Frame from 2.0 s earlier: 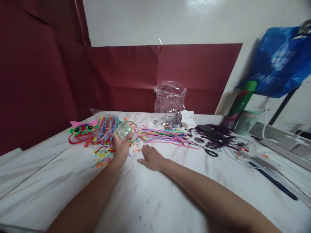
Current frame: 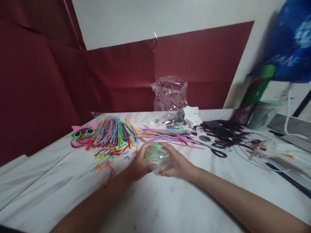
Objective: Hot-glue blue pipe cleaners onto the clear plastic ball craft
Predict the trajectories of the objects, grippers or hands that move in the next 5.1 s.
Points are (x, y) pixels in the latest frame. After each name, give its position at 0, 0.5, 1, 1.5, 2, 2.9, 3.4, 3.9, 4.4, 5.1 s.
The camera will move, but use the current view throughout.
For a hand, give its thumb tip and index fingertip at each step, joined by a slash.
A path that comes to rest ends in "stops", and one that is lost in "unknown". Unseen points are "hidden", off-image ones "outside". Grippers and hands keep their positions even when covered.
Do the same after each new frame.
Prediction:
clear plastic ball with green bits: (158, 158) (157, 159) (157, 160) (159, 159) (157, 161) (158, 157) (157, 158) (157, 155) (159, 153) (153, 154)
left hand: (157, 166)/(153, 146) (155, 164)/(153, 147) (156, 164)/(154, 147) (158, 172)/(154, 144) (159, 166)/(155, 147) (156, 167)/(153, 143) (161, 173)/(156, 145) (159, 171)/(154, 145) (143, 147)/(146, 139) (155, 165)/(148, 140)
right hand: (160, 175)/(159, 144) (159, 176)/(158, 146) (160, 175)/(157, 146) (161, 178)/(159, 142) (158, 178)/(154, 148) (162, 174)/(159, 142) (159, 173)/(159, 142) (160, 170)/(161, 143) (162, 166)/(167, 144) (163, 175)/(164, 140)

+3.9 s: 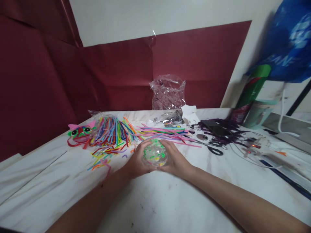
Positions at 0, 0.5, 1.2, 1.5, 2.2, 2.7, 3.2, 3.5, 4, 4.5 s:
left hand: (157, 169)/(152, 143) (141, 145)/(144, 137) (153, 163)/(145, 138) (158, 171)/(150, 141) (151, 157)/(151, 140) (156, 170)/(151, 140) (157, 171)/(150, 141) (157, 171)/(151, 142) (153, 164)/(157, 147) (153, 155)/(148, 139)
right hand: (158, 167)/(158, 141) (160, 164)/(164, 142) (160, 173)/(162, 138) (159, 166)/(157, 141) (162, 165)/(158, 143) (159, 171)/(159, 142) (165, 168)/(158, 138) (162, 166)/(158, 139) (162, 156)/(156, 144) (158, 166)/(160, 140)

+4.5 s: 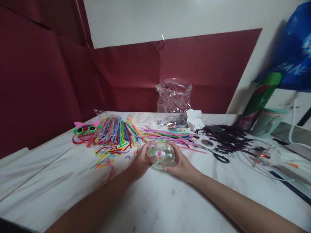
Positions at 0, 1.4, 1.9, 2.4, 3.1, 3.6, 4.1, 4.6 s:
clear plastic ball with green bits: (161, 155) (161, 151) (160, 152) (160, 156) (160, 159) (159, 161) (159, 161) (161, 163)
left hand: (158, 158)/(153, 141) (155, 157)/(154, 141) (161, 163)/(152, 142) (164, 171)/(155, 140) (163, 177)/(160, 146) stops
right hand: (163, 169)/(165, 142) (170, 160)/(162, 146) (161, 168)/(168, 140) (161, 171)/(165, 143) (162, 173)/(163, 145) (162, 177)/(160, 149) (160, 177)/(161, 146) (159, 175)/(160, 148)

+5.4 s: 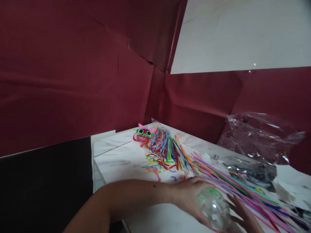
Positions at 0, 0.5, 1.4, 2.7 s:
clear plastic ball with green bits: (214, 208) (202, 195) (195, 189) (196, 190)
left hand: outside/(216, 188) (205, 226)/(202, 176) (196, 209)/(194, 174) (197, 211)/(201, 177)

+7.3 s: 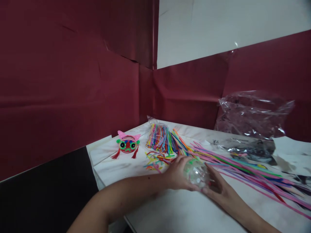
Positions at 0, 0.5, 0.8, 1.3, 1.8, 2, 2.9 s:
clear plastic ball with green bits: (197, 173) (205, 175) (202, 173) (203, 174) (204, 175) (204, 175) (206, 177)
left hand: (202, 195)/(195, 158) (209, 193)/(201, 158) (206, 191)/(198, 157) (209, 194)/(200, 158) (209, 194)/(199, 158) (209, 194)/(199, 158) (211, 197)/(200, 159)
right hand: (202, 186)/(203, 165) (208, 182)/(207, 164) (208, 183)/(205, 162) (209, 184)/(205, 163) stops

